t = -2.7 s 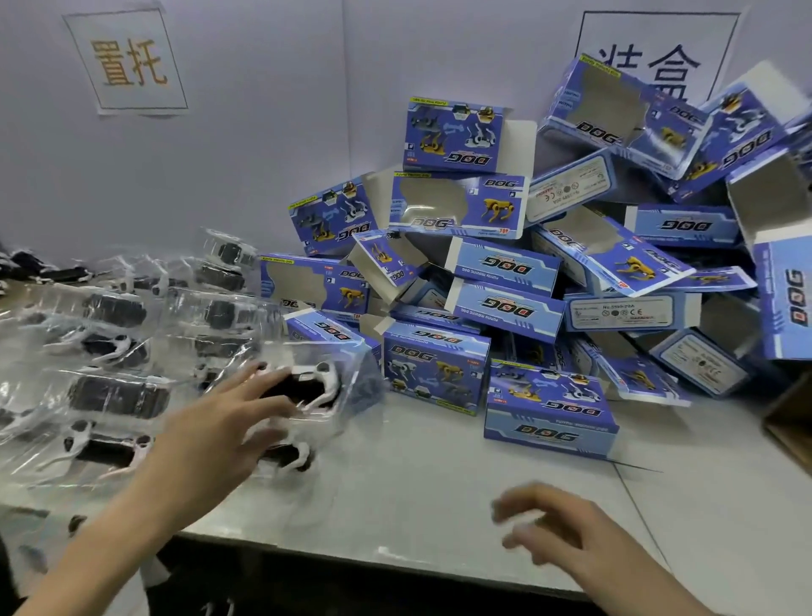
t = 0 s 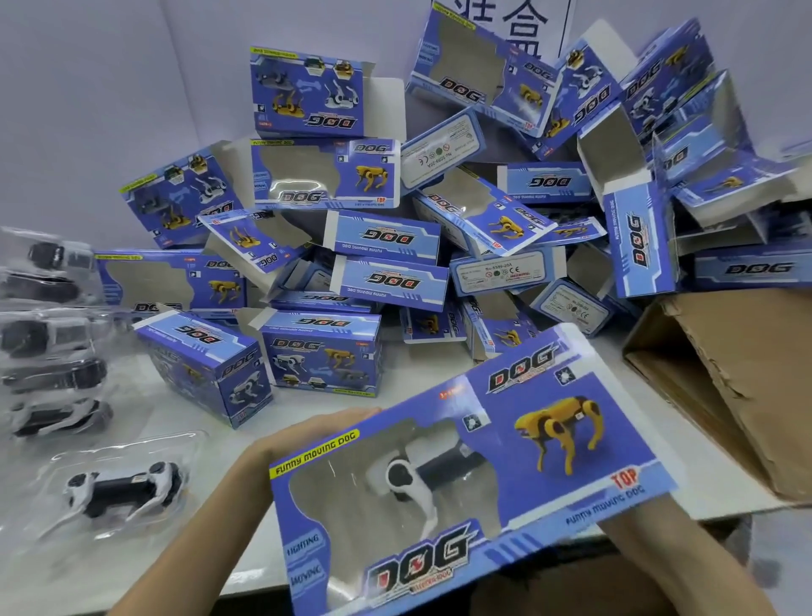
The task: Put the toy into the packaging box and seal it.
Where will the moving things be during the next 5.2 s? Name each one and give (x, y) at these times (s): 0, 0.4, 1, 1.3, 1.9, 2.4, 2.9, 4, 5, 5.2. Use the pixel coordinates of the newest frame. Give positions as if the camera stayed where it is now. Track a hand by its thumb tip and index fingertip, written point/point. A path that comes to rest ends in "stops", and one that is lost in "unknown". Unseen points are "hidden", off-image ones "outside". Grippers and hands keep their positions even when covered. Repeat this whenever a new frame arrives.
robot dog toy in clear plastic tray: hidden hidden hidden (427, 376) (421, 368) (414, 391) hidden hidden hidden hidden
blue DOG packaging box: hidden hidden (418, 436) (407, 452) (427, 448) (417, 448) (428, 440) (429, 434) (416, 448) (415, 449)

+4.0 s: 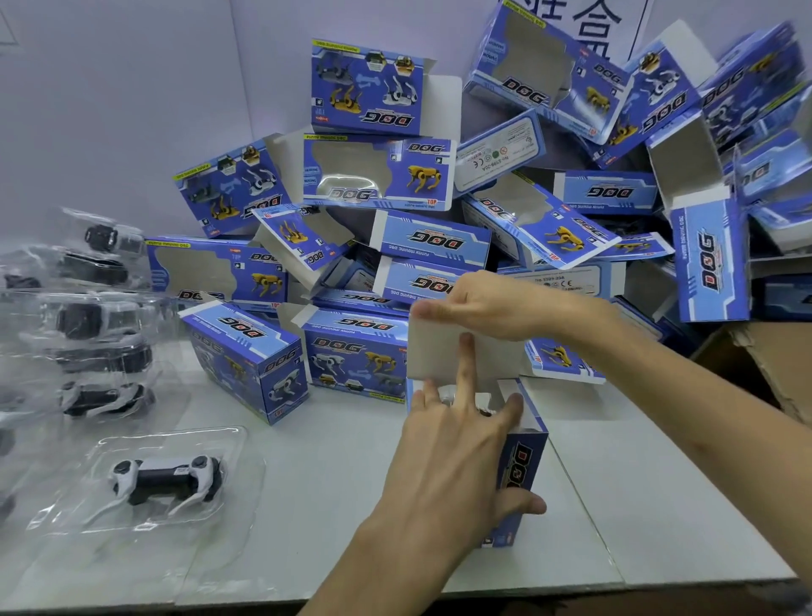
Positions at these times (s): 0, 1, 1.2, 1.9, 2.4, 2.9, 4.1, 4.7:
blue DOG packaging box: (488, 460) (479, 475) (476, 476) (468, 494) (468, 481) (462, 475) (448, 457) (451, 465)
left hand: (548, 502)/(526, 389) (485, 504)/(500, 488) (479, 512)/(492, 502) (450, 473)/(459, 443) (454, 448)/(470, 434) (451, 448)/(456, 416) (442, 430)/(446, 425) (419, 426)/(417, 408)
right hand: (408, 310)/(473, 313) (454, 403)/(414, 379) (459, 432)/(415, 413) (449, 437)/(406, 384) (490, 431)/(478, 412) (496, 447)/(475, 403) (483, 459)/(480, 433) (498, 455)/(501, 442)

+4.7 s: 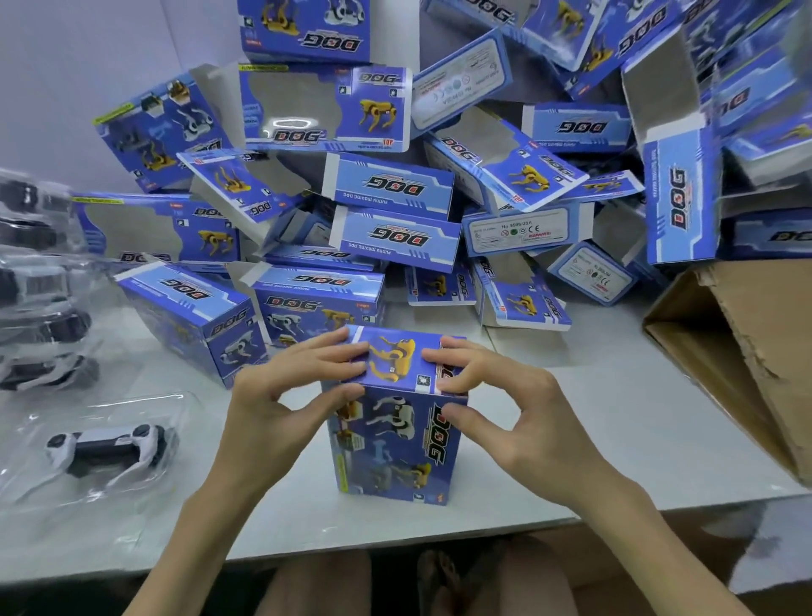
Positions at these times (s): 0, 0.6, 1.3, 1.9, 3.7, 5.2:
blue DOG packaging box: (396, 419) (431, 431) outside hidden hidden hidden
robot dog toy in clear plastic tray: (108, 451) (108, 451) (108, 451) (108, 451) (305, 346) hidden
left hand: (361, 381)/(360, 363) (370, 402)/(385, 355) (375, 463)/(394, 457) (372, 447)/(386, 451) (381, 464)/(401, 461) unknown
right hand: (445, 407)/(447, 393) (438, 408)/(485, 371) (533, 439)/(548, 402) (532, 437)/(546, 403) (371, 356)/(388, 348) unknown

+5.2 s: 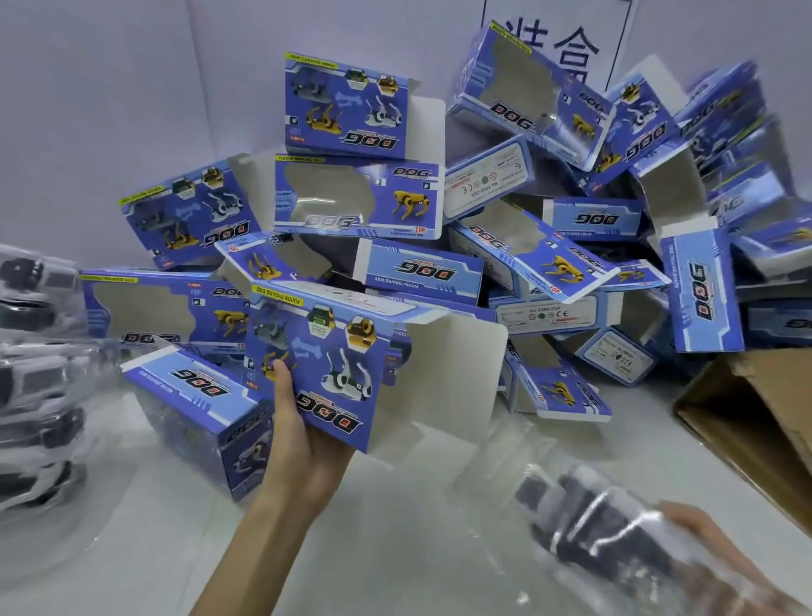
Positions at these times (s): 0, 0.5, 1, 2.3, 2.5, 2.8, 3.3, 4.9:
robot dog toy in clear plastic tray: hidden hidden hidden (469, 374) (454, 425) (457, 429) (468, 426) hidden
blue DOG packaging box: hidden hidden hidden (465, 431) (454, 474) (462, 482) (463, 477) (477, 463)

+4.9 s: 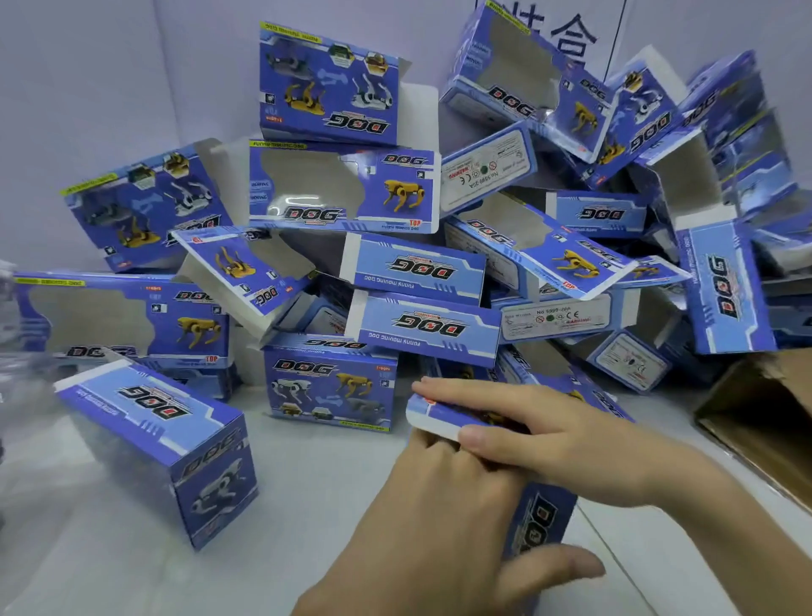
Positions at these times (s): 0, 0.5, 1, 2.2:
blue DOG packaging box: (501, 495) (487, 512) (478, 529) (477, 540)
right hand: (448, 432)/(410, 389) (461, 456)/(416, 411) (435, 487)/(401, 398) (465, 478)/(424, 403)

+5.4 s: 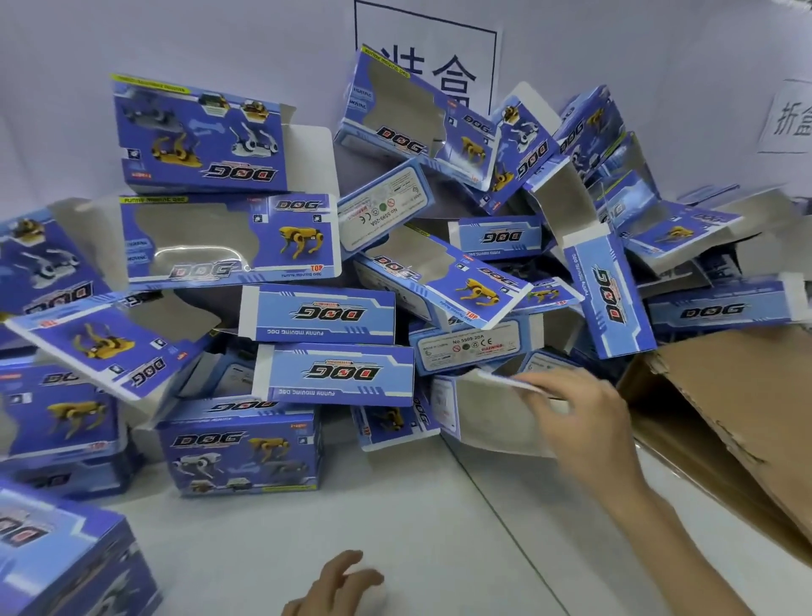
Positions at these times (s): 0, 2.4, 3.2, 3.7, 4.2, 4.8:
blue DOG packaging box: (501, 409) outside outside outside outside outside
left hand: (400, 568)/(390, 544) outside outside outside outside outside
right hand: (520, 390)/(514, 380) outside (416, 590)/(362, 511) outside/(209, 609) outside outside

